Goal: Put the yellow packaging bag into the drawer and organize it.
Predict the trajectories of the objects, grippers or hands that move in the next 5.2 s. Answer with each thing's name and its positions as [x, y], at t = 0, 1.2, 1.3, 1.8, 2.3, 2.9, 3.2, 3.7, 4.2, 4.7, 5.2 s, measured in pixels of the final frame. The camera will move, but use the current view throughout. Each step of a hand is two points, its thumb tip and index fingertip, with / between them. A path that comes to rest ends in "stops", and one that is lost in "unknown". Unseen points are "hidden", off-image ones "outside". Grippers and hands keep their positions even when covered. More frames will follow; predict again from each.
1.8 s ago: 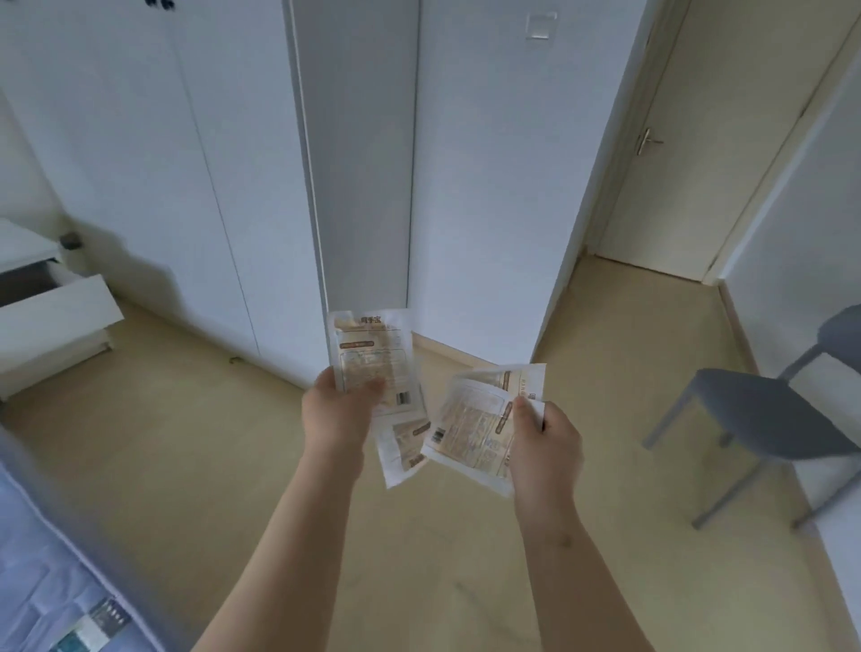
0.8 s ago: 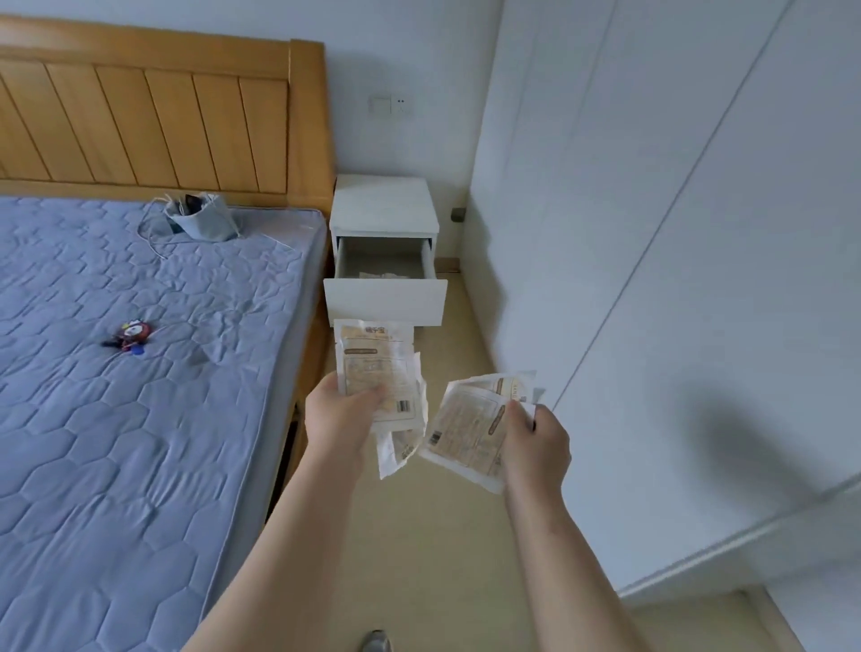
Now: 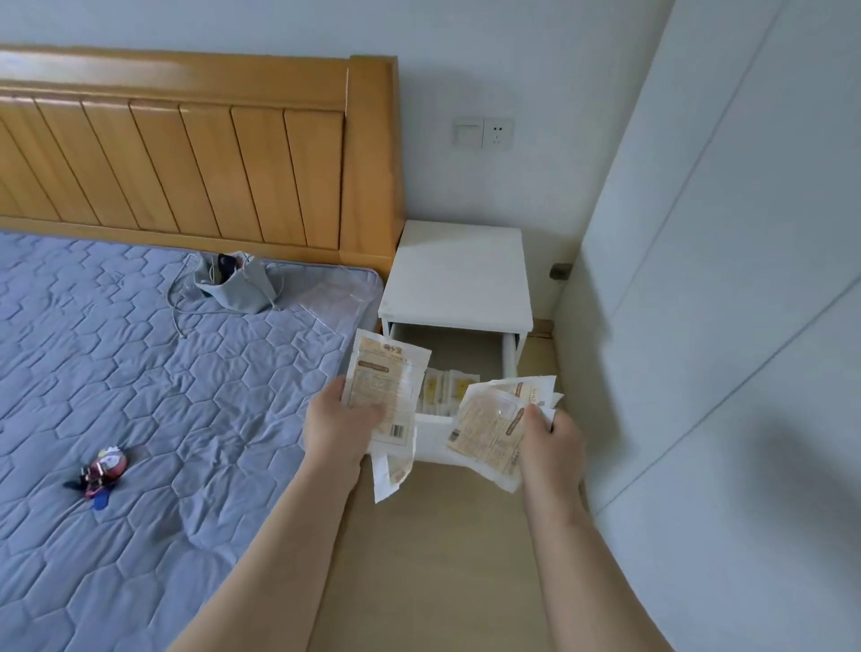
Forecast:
small bunch of yellow-and-white packets: [386, 397] [453, 344] [456, 341] [463, 357] [478, 373] [479, 395] [483, 401] [488, 405] [488, 399] [488, 396] [482, 393]
stack of yellow-and-white packets: [495, 426] [500, 352] [502, 356] [496, 362] [496, 358] [494, 361] [493, 363] [494, 363] [495, 365] [495, 366] [459, 357]
left hand: [377, 408]/[373, 384] [437, 349]/[447, 346] [446, 357]/[452, 351] [452, 364]/[443, 361] [472, 378]/[468, 361] [464, 375]/[476, 374] [477, 384]/[482, 374] [487, 420]/[495, 392] [490, 414]/[486, 383] [491, 400]/[484, 377] [455, 336]/[472, 356]
right hand: [535, 407]/[521, 422] [516, 343]/[516, 351] [517, 347]/[521, 358] [505, 357]/[511, 367] [505, 344]/[509, 356] [502, 350]/[502, 351] [499, 351]/[500, 350] [502, 351]/[501, 350] [505, 353]/[502, 352] [505, 355]/[502, 352] [470, 368]/[472, 369]

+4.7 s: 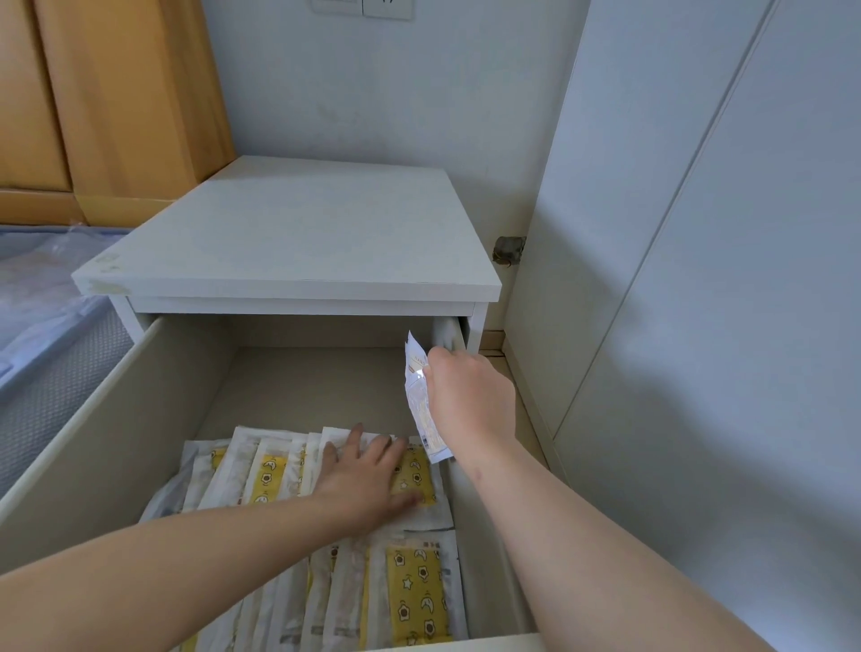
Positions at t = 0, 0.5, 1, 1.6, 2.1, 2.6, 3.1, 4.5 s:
small bunch of yellow-and-white packets: [410, 480] [377, 493] [377, 493] [377, 493] hidden hidden hidden hidden
stack of yellow-and-white packets: [421, 397] [319, 381] [341, 398] [373, 433] [390, 471] [361, 469] stops
left hand: [421, 484]/[402, 427] [305, 326]/[356, 373] [342, 355]/[319, 341] [355, 421]/[347, 370] [351, 449]/[371, 439] [347, 484]/[359, 432] [347, 448]/[351, 413] [304, 444]/[322, 413]
right hand: [445, 363]/[436, 357] [351, 408]/[357, 409] [355, 378]/[357, 385] [388, 404]/[402, 381] [399, 487]/[403, 466] [351, 503]/[366, 458] [365, 507]/[384, 426] [373, 524]/[377, 443]

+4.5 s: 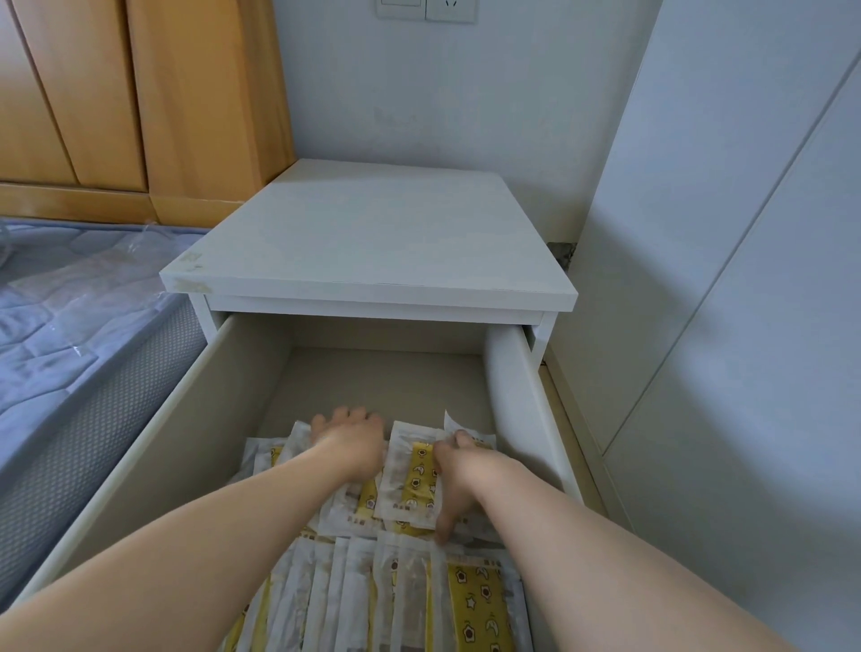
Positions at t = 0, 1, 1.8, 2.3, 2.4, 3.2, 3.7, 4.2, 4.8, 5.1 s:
stack of yellow-and-white packets: [420, 476] [416, 469] [421, 473] [419, 484] [417, 483] [416, 482] [428, 494] [423, 481] [418, 482] [416, 483]
left hand: [364, 448]/[379, 416] [371, 426]/[391, 410] [402, 415]/[406, 395] [391, 432]/[383, 444] [374, 446]/[377, 452] [390, 455]/[377, 424] [428, 453]/[419, 468] [377, 405]/[385, 394] [354, 489]/[354, 425] [369, 474]/[374, 433]
right hand: [435, 535]/[434, 451] [437, 536]/[431, 455] [439, 528]/[437, 445] [438, 525]/[438, 451] [438, 524]/[438, 451] [460, 514]/[450, 439] [459, 505]/[457, 440] [433, 515]/[424, 413] [427, 531]/[420, 437] [417, 524]/[422, 433]

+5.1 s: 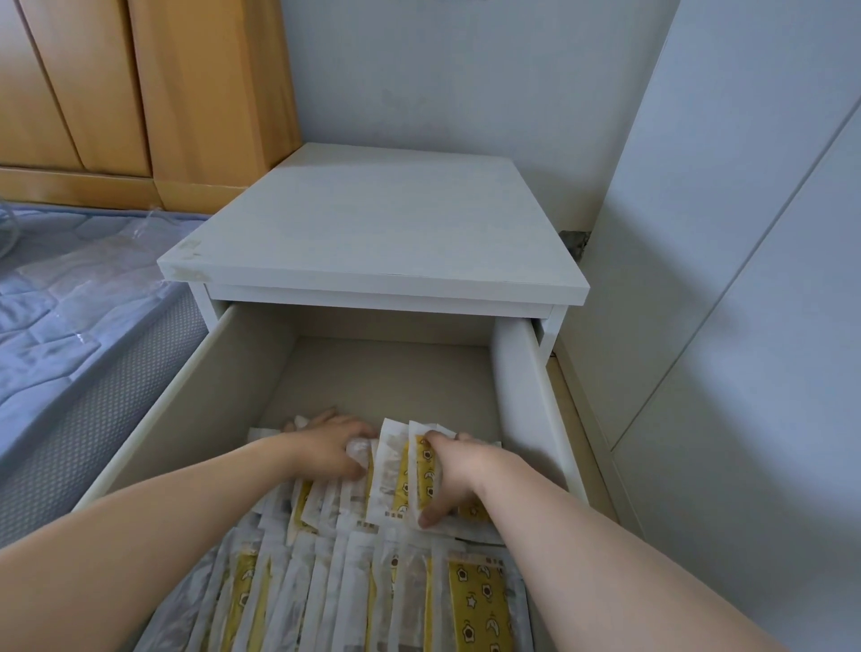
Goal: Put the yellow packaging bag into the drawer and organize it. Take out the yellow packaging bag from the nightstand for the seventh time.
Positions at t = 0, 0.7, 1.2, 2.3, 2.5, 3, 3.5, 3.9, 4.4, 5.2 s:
stack of yellow-and-white packets: [418, 477] [458, 455] [458, 455] hidden hidden hidden hidden hidden hidden hidden
right hand: [418, 520]/[425, 427] [489, 504]/[488, 439] unknown

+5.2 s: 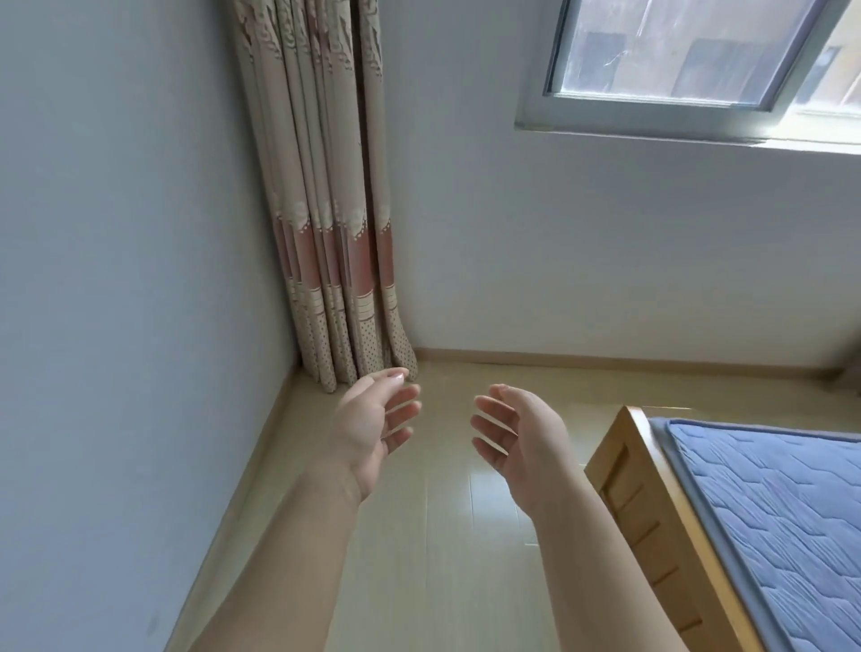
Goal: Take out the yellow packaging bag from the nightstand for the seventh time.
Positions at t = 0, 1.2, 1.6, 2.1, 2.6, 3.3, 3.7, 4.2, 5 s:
left hand: [400, 379]/[410, 375] [669, 193]/[675, 193] [786, 210]/[794, 209] outside outside outside outside outside outside
right hand: [496, 394]/[486, 394] [696, 200]/[692, 197] [816, 223]/[812, 220] outside outside outside outside outside outside

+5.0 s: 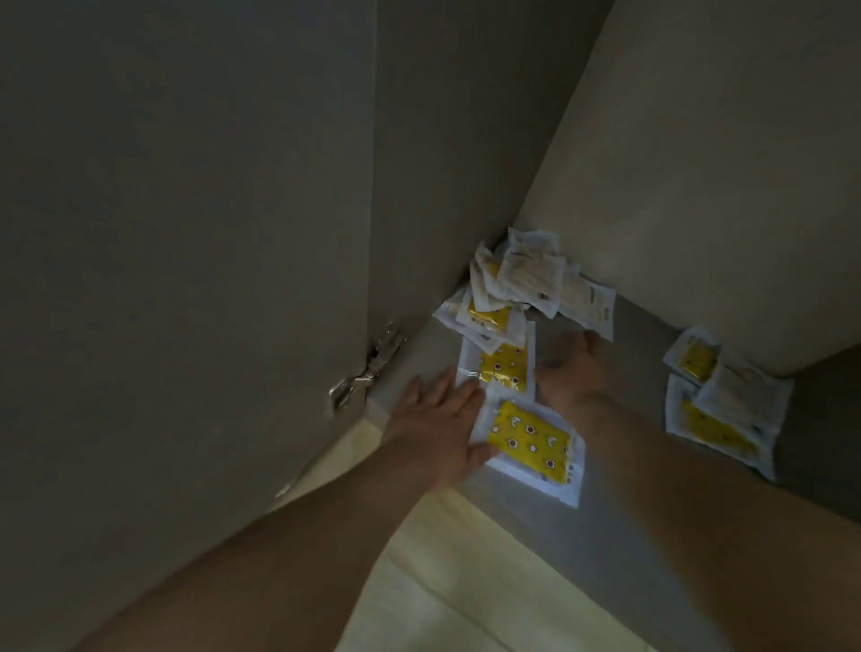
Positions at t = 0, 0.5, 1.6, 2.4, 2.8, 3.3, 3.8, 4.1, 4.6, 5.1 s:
pair of yellow patterned packets: [527, 441] [527, 441] [519, 434] [500, 474] [494, 431] [481, 424] [478, 437] [478, 442] [437, 491] hidden
yellow packet with white printed back: [530, 277] [537, 281] [610, 452] [514, 547] [512, 503] [533, 495] [515, 489] [516, 466] [484, 494] outside
yellow packet with white printed back: [744, 393] [744, 393] [757, 387] [575, 419] [554, 401] [535, 396] [562, 410] [565, 403] [527, 458] hidden
left hand: [498, 437]/[483, 376] [509, 434]/[494, 374] [524, 504]/[530, 409] [493, 543]/[494, 465] [482, 488]/[508, 395] [476, 483]/[493, 386] [450, 513]/[474, 428] [451, 464]/[487, 401] [419, 505]/[438, 463] unknown
right hand: [542, 368]/[563, 337] [501, 313]/[530, 283] [667, 405]/[724, 381] [492, 526]/[540, 469] [500, 477]/[554, 414] [512, 400]/[538, 361] [518, 452]/[548, 396] [494, 512]/[536, 399] [523, 522]/[515, 482] unknown

